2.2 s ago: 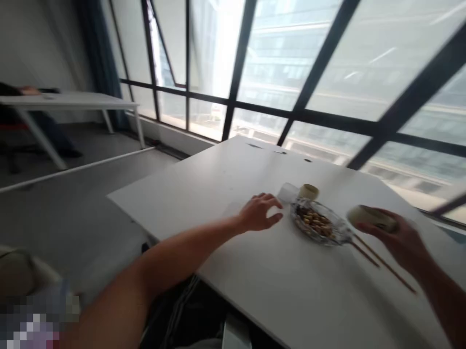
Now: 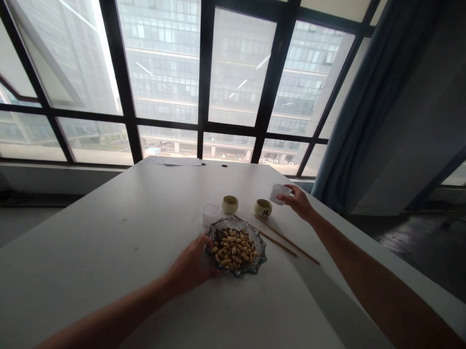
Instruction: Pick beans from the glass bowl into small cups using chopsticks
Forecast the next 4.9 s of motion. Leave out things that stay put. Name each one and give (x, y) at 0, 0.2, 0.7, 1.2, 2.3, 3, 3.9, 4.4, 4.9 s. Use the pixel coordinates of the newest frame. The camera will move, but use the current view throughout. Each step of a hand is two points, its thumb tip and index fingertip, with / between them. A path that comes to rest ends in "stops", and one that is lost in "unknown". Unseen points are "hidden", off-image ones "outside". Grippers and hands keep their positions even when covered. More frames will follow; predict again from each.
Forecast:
green ceramic cup with dark marking: (263, 207) (263, 207) (263, 207) (263, 207) (263, 207) (263, 207) (260, 211) (201, 208) hidden
green ceramic cup: (230, 205) (230, 205) (230, 205) (230, 205) (230, 205) (189, 224) (148, 224) (118, 223) (118, 223)
small clear plastic cup: (210, 214) (210, 214) (210, 214) (210, 214) (200, 208) (160, 214) stops
small clear plastic cup: (263, 212) (251, 215) (238, 221) (243, 220) (224, 192) (205, 204) (146, 201) stops
left hand: (218, 273)/(210, 251) (219, 273)/(211, 250) (219, 273)/(212, 248) (221, 273)/(212, 250) (205, 216)/(196, 218) (191, 238)/(192, 208) (164, 232)/(160, 215) unknown

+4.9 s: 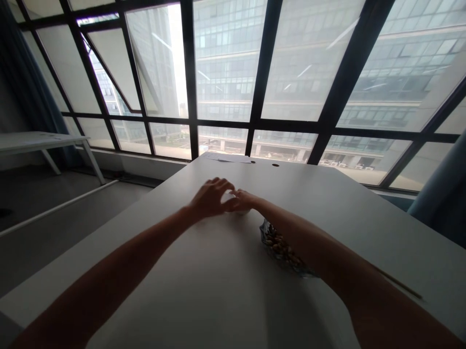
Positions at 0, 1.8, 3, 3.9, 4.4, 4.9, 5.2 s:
glass bowl of beans: (284, 247) (243, 234) (192, 220) stops
pair of wooden chopsticks: (393, 280) (340, 264) hidden (204, 215) (188, 206) (193, 219) (191, 217)
left hand: (241, 205)/(239, 196) (222, 228)/(221, 227) (168, 200)/(159, 198) (171, 204)/(171, 201) unknown
right hand: (225, 211)/(227, 193) (343, 266)/(343, 269) unknown

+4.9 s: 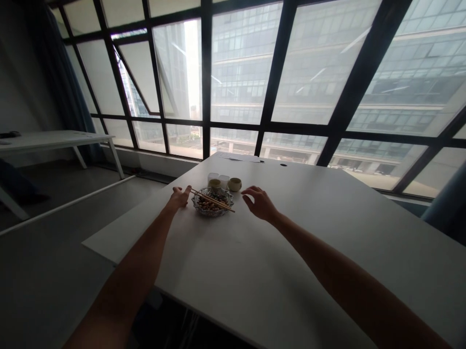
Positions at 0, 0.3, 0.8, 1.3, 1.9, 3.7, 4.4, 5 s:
glass bowl of beans: (213, 202) (212, 202) (226, 204) (253, 215) (289, 230) (293, 230) stops
green ceramic cup with dark marking: (234, 184) (234, 184) (234, 184) (234, 184) (234, 184) hidden (293, 203) (295, 204)
green ceramic cup: (215, 184) (215, 184) (215, 184) (215, 184) (215, 184) (215, 184) (215, 184) (224, 189)
pair of wooden chopsticks: (213, 201) (211, 200) (226, 201) (252, 212) (285, 225) stops
left hand: (191, 186)/(182, 189) (201, 196)/(184, 191) (211, 203)/(207, 192) unknown
right hand: (244, 197)/(240, 196) (311, 234)/(306, 229) (324, 236)/(320, 233) (320, 238)/(313, 225) (317, 244)/(306, 223) (320, 247)/(308, 224) (321, 246)/(309, 224) (316, 221)/(307, 204)

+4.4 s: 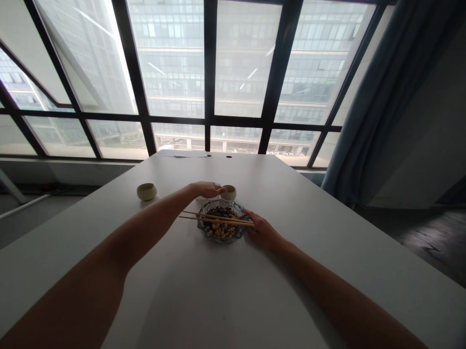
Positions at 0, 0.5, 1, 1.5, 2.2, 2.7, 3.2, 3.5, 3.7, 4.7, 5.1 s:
green ceramic cup with dark marking: (229, 193) (231, 194) (244, 197) (248, 204) (242, 205) stops
green ceramic cup: (147, 192) (156, 195) (165, 198) (189, 205) stops
small clear plastic cup: (144, 182) (144, 182) (144, 182) (144, 182) (207, 193) stops
small clear plastic cup: (158, 185) (158, 185) (158, 185) (158, 185) (195, 189) (222, 192) stops
pair of wooden chopsticks: (217, 219) (217, 219) (217, 219) (217, 219) (217, 219) (217, 219) (219, 219) (221, 216) (221, 212) (257, 212) (256, 213)
left hand: (227, 189)/(224, 191) (163, 190)/(158, 182) (174, 196)/(174, 191) (196, 198)/(198, 192) (202, 196)/(207, 198) (204, 195)/(209, 194) (196, 215)/(200, 211) (195, 218)/(201, 216) (196, 217)/(202, 214) (195, 214)/(188, 193) (195, 215)/(187, 195)
right hand: (250, 228)/(240, 210) (248, 206)/(239, 192) (249, 202)/(245, 202) (254, 209)/(251, 209) unknown

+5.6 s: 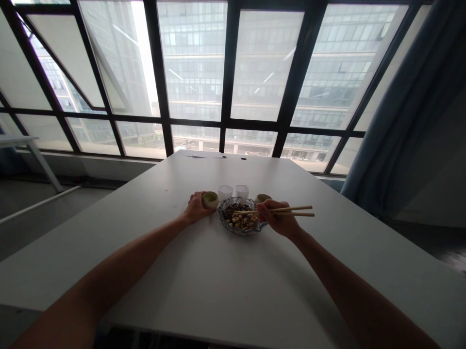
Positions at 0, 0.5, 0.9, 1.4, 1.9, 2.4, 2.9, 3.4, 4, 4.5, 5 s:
pair of wooden chopsticks: (275, 211) (272, 215) (274, 206) (278, 208) (283, 202) (282, 219) (283, 216) (271, 200) (269, 187) (269, 196) (274, 212)
right hand: (257, 206)/(260, 216) (254, 209)/(259, 221) (261, 197)/(261, 210) (262, 196)/(261, 207) (277, 189)/(274, 200) (265, 207)/(274, 218) (264, 204)/(271, 214) (259, 185)/(255, 197) (258, 176)/(256, 191) (256, 186)/(259, 200) (263, 202)/(260, 215)

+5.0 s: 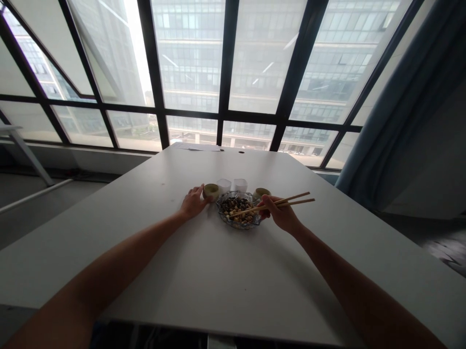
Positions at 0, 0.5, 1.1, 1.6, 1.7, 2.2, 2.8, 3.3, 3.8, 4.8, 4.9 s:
left hand: (211, 197)/(205, 185) (212, 200)/(210, 188) (211, 203)/(209, 196) (212, 203)/(208, 185) (212, 203)/(208, 186) (212, 204)/(207, 184) (212, 199)/(203, 183) (212, 200)/(204, 183) (212, 200)/(205, 183) (232, 231)/(232, 220) (233, 230)/(231, 220)
right hand: (262, 196)/(259, 209) (258, 201)/(255, 210) (257, 202)/(254, 211) (254, 203)/(251, 212) (254, 205)/(251, 212) (259, 200)/(254, 209) (270, 193)/(263, 202) (261, 202)/(258, 209) (267, 194)/(261, 203) stops

